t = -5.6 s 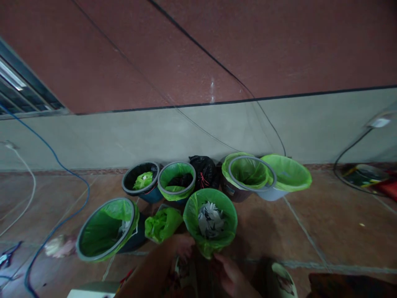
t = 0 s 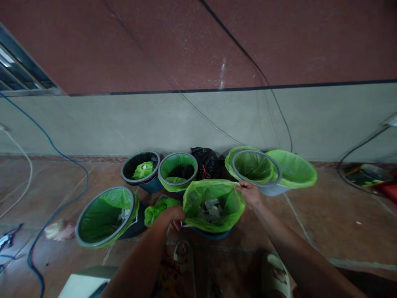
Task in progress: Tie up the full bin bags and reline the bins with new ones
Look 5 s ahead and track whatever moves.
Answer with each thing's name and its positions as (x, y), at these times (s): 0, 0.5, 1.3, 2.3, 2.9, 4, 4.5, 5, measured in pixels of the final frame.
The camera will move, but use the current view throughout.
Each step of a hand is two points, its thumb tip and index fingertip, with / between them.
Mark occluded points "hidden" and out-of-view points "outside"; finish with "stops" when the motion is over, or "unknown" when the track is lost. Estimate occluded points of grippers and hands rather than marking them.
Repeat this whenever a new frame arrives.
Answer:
full green drawstring bag: (213, 207) (210, 206) (207, 211) (213, 207) (210, 214) stops
right hand: (234, 187)/(236, 187) (231, 187)/(234, 190) (211, 191)/(214, 194) (196, 216)/(192, 216) (202, 211)/(201, 197) (206, 186)/(207, 195) (233, 188)/(229, 190) (227, 227)/(236, 232)

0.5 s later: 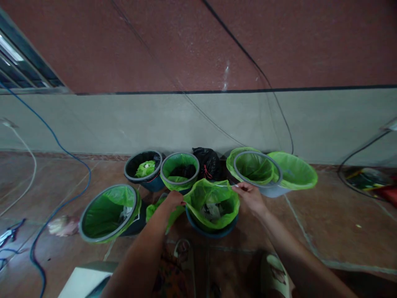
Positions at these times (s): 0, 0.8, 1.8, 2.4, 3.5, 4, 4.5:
full green drawstring bag: (212, 204) (209, 210) (214, 207) (211, 213) stops
right hand: (233, 187)/(235, 190) (213, 190)/(216, 193) (197, 215)/(194, 215) (204, 210)/(202, 196) (208, 185)/(209, 193) (234, 188)/(231, 190) (228, 225)/(237, 231)

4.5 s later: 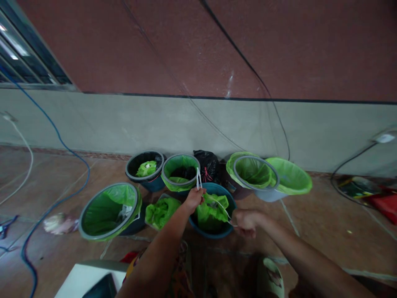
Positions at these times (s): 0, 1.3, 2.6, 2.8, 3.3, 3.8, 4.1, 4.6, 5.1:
left hand: (205, 189)/(206, 193) (214, 212)/(214, 208) (217, 205)/(217, 204) (215, 208)/(217, 208) (214, 208)/(215, 206) (216, 208)/(215, 207) (213, 206)/(215, 207) (212, 200)/(216, 200) (213, 198)/(213, 200)
right hand: (228, 226)/(237, 231) (205, 191)/(207, 195) (226, 217)/(225, 219) (225, 221)/(224, 226) (219, 209)/(215, 204) (218, 208)/(215, 204) (225, 204)/(223, 204) (216, 198)/(211, 200) (216, 199)/(213, 200)

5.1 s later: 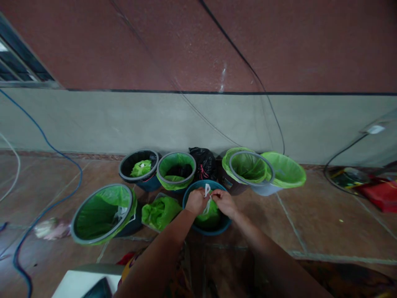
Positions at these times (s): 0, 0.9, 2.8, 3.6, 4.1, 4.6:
right hand: (212, 196)/(209, 198) (219, 194)/(218, 194) (216, 194)/(217, 197) (218, 198)/(213, 198) (219, 201)/(215, 200) (209, 197)/(208, 198)

